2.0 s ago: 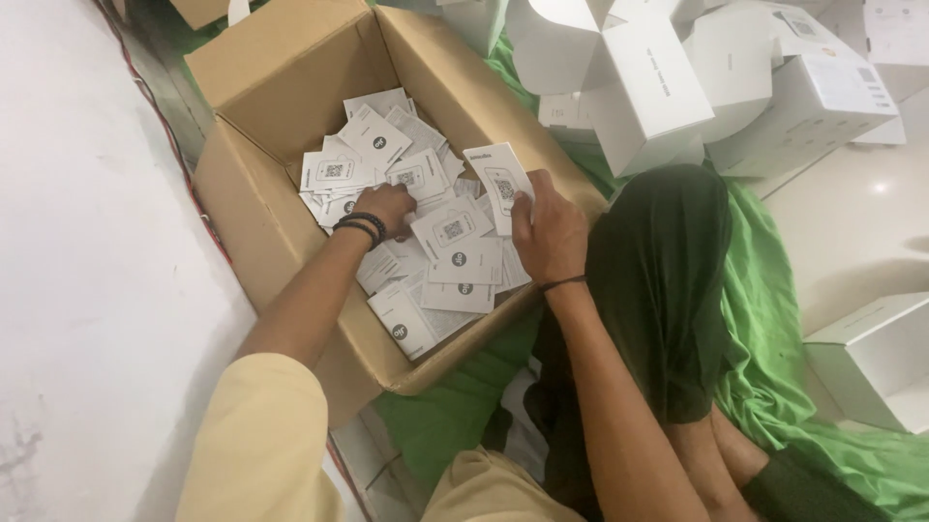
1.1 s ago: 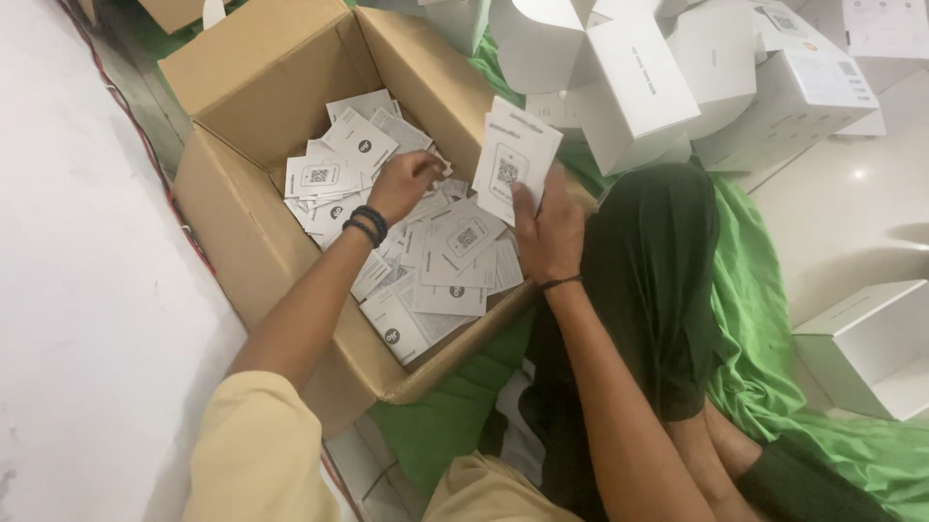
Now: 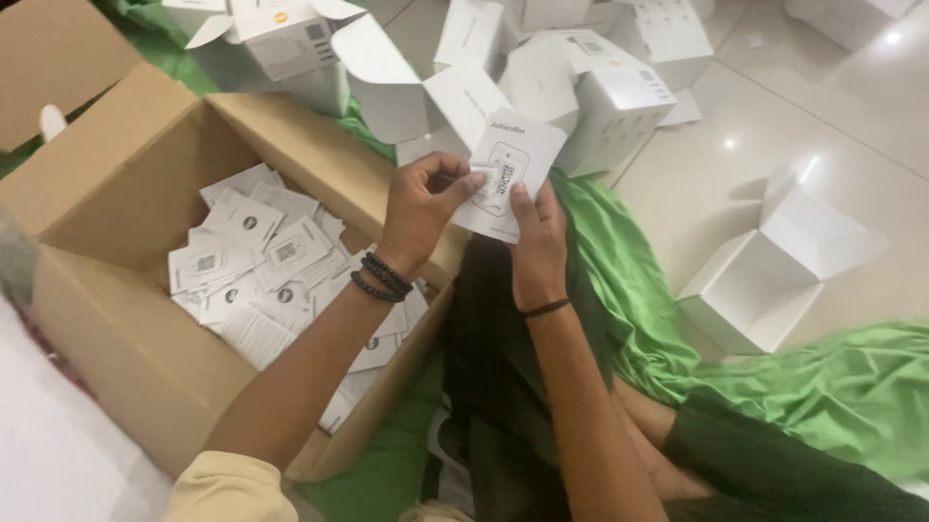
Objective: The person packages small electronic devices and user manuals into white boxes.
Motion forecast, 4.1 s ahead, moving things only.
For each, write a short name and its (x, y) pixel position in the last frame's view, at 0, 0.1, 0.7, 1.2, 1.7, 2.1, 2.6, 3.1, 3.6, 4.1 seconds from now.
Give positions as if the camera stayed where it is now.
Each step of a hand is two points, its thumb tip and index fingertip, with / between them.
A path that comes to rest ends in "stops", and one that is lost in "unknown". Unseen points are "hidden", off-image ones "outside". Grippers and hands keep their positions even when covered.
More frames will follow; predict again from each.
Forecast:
bunch of white user manuals: (508, 174) (566, 168) (742, 289) (697, 288) (717, 257) (717, 257) (717, 257) (717, 257) hidden hidden
white product box with hinged lid: (750, 294) (750, 294) (741, 288) (727, 286) (734, 253) (734, 253) (734, 253) (734, 253) (734, 253) (733, 282)
white cardboard insert with cutout: hidden hidden hidden hidden hidden hidden hidden outside outside (770, 285)
left hand: (480, 179)/(475, 179) (540, 182)/(533, 180) (697, 281)/(702, 257) (688, 296)/(695, 258) (855, 356)/(869, 337) outside outside outside outside (773, 251)/(778, 244)
right hand: (525, 184)/(513, 167) (570, 185)/(569, 167) (735, 291)/(800, 278) (703, 300)/(719, 282) (896, 420)/outside outside outside outside outside (783, 312)/(788, 308)

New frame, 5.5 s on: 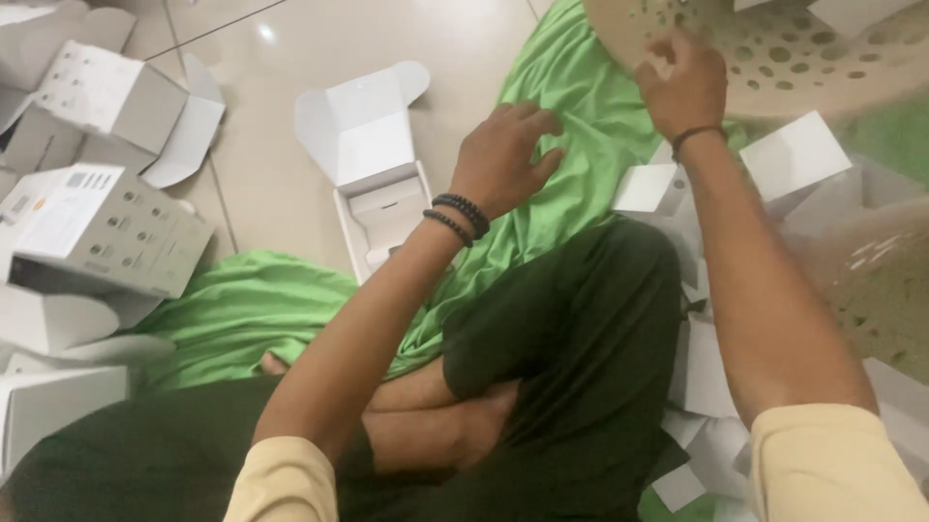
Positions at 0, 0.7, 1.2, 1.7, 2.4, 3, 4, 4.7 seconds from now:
white product box with hinged lid: (389, 220) (389, 220) (389, 220) (389, 220) (389, 220) (389, 220) (414, 243) (428, 245)
white folded cardboard tray insert: hidden outside hidden outside outside (27, 519) (182, 426) (186, 426)
left hand: (556, 157)/(551, 141) (604, 119)/(589, 86) (401, 177)/(380, 124) (343, 257)/(333, 206) (366, 264)/(340, 197) (377, 269)/(349, 206) (402, 285)/(366, 218) (346, 169)/(350, 159)
right hand: (634, 73)/(645, 56) outside/(748, 9) (538, 136)/(559, 139) (459, 182)/(467, 139) (409, 195)/(415, 186) (414, 213)/(420, 207) (434, 248)/(428, 220) (455, 139)/(463, 129)

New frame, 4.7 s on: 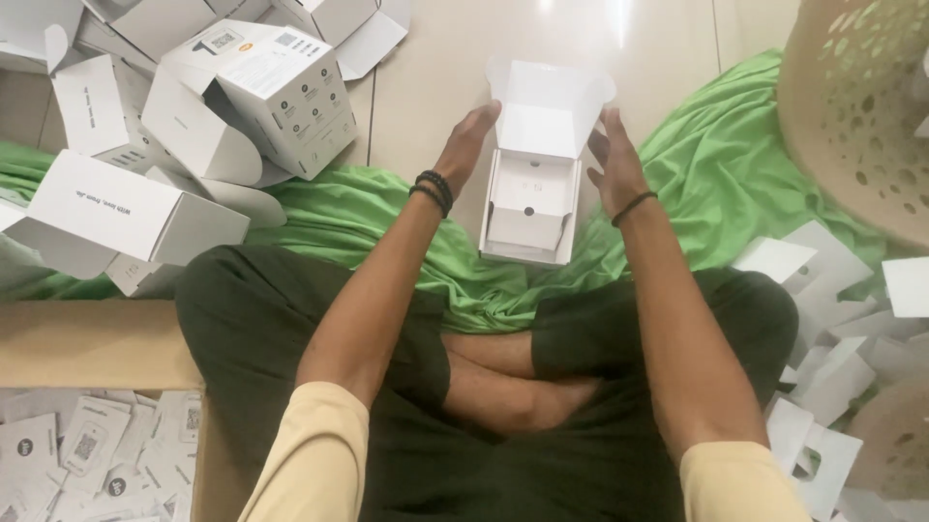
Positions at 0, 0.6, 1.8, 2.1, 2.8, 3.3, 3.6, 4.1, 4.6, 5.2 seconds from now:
white product box with hinged lid: (531, 206) (535, 186) (532, 198) (535, 203) (531, 190) (550, 184) (550, 195) (556, 191) stops
left hand: (497, 105)/(484, 101) (440, 103)/(483, 105) (475, 123)/(498, 126) (486, 131)/(502, 134) (516, 193)/(481, 149) (515, 176)/(492, 152) (505, 169)/(498, 157) (509, 165)/(507, 147) (513, 169)/(514, 147) (512, 172)/(515, 147)
right hand: (613, 113)/(605, 111) (668, 126)/(619, 114) (665, 137)/(602, 128) (631, 160)/(637, 120) (574, 204)/(576, 172) (614, 174)/(609, 157) (618, 166)/(610, 154) (631, 163)/(613, 153) (633, 166)/(615, 153) (627, 168)/(611, 161)

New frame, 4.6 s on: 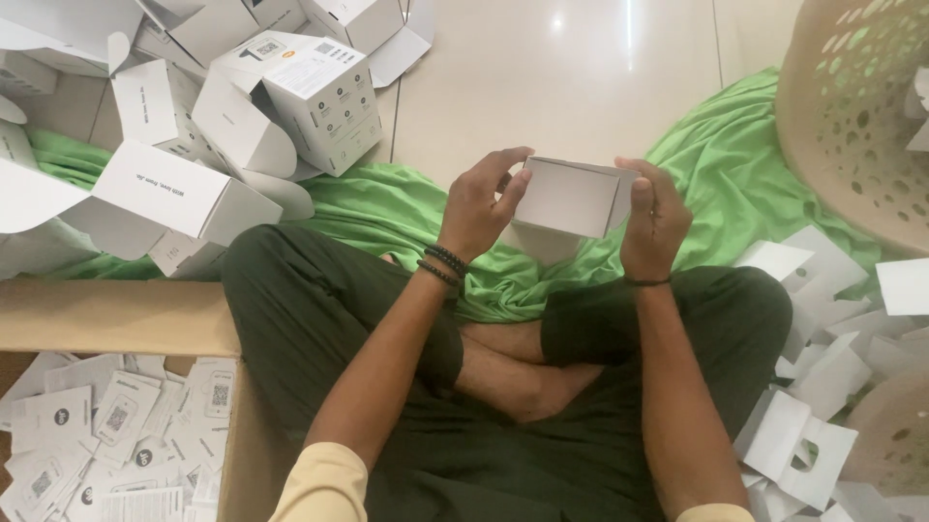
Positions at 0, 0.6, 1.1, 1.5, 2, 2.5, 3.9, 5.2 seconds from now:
white product box with hinged lid: (569, 197) (569, 191) (563, 184) (573, 174) (607, 30) hidden hidden hidden
white product box with hinged lid: (315, 104) (315, 104) (315, 104) (315, 104) (315, 104) (315, 104) (483, 105) (502, 202)
left hand: (527, 172)/(529, 151) (526, 174)/(530, 152) (522, 194)/(516, 163) (524, 192)/(525, 175) (489, 180)/(485, 170) (505, 187)/(502, 175) (470, 129)/(436, 96) (453, 177)/(470, 150)
right hand: (641, 174)/(625, 161) (635, 176)/(621, 169) (592, 189)/(615, 158) (557, 222)/(555, 198) (569, 104)/(568, 88) (508, 150)/(521, 110) (517, 138)/(540, 125) (522, 232)/(547, 198)

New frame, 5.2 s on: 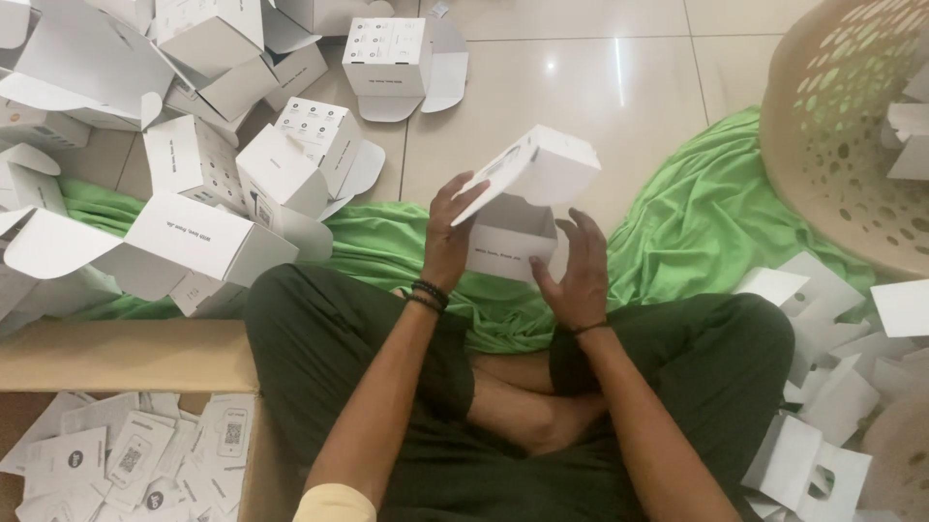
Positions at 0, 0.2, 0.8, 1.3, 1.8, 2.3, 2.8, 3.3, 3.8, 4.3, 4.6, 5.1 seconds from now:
white product box with hinged lid: (514, 232) (503, 251) (544, 225) (555, 207) (562, 205) stops
bunch of white user manuals: hidden hidden hidden hidden hidden hidden hidden hidden hidden (137, 413) (134, 411) (162, 430)
left hand: (467, 211)/(484, 185) (448, 197)/(449, 193) (513, 248)/(502, 221) (521, 255)/(510, 220) (520, 255)/(511, 222) (513, 249)/(504, 217) (210, 326)/(182, 293) (161, 462)/(147, 438) (174, 457)/(168, 448) (147, 450)/(140, 443) (134, 430)/(118, 434) (153, 430)/(146, 415)
right hand: (532, 260)/(555, 228) (520, 286)/(540, 267) (524, 282)/(516, 259) (535, 259)/(526, 233) (563, 251)/(554, 241) (559, 251)/(555, 234) (348, 302)/(331, 280) (188, 446)/(179, 438) (172, 438)/(170, 429) (163, 437)/(163, 429) (162, 428)/(156, 412) (162, 436)/(146, 422)

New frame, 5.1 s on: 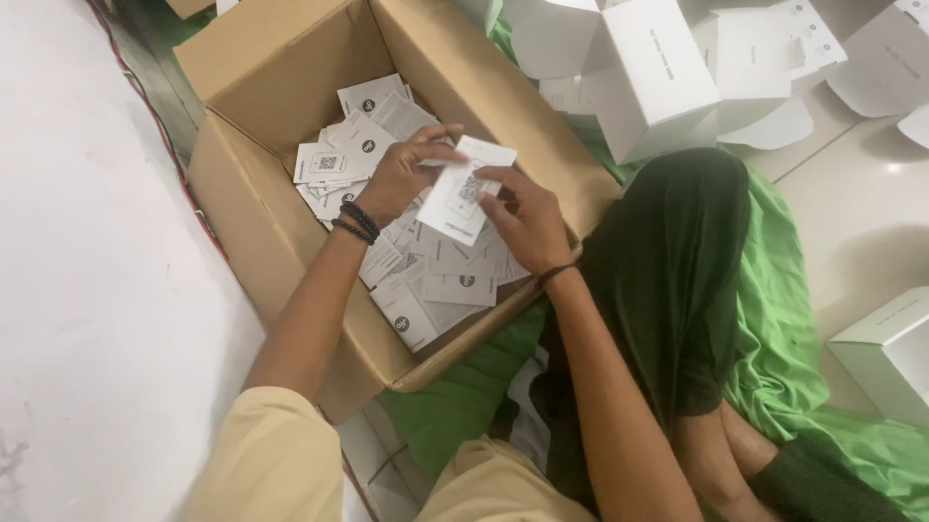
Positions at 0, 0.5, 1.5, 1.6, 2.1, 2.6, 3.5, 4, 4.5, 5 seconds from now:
white product box with hinged lid: (888, 355) (888, 355) (888, 355) (888, 355) (888, 355) (888, 355) (888, 355) (888, 355) (918, 338) outside
bunch of white user manuals: (467, 188) (502, 171) (473, 172) (478, 162) (486, 160) (489, 167) (543, 153) outside (916, 327) outside
left hand: (450, 177)/(458, 163) (431, 210)/(417, 171) (443, 184)/(456, 165) (418, 176)/(423, 166) (419, 201)/(401, 186) (425, 188)/(423, 175) (525, 157)/(523, 127) outside (906, 347)/outside outside
right hand: (480, 198)/(478, 175) (510, 186)/(511, 152) (499, 179)/(506, 173) (504, 169)/(511, 169) (506, 164)/(516, 173) (509, 168)/(517, 155) (532, 171)/(542, 157) outside (873, 331)/(872, 323) outside

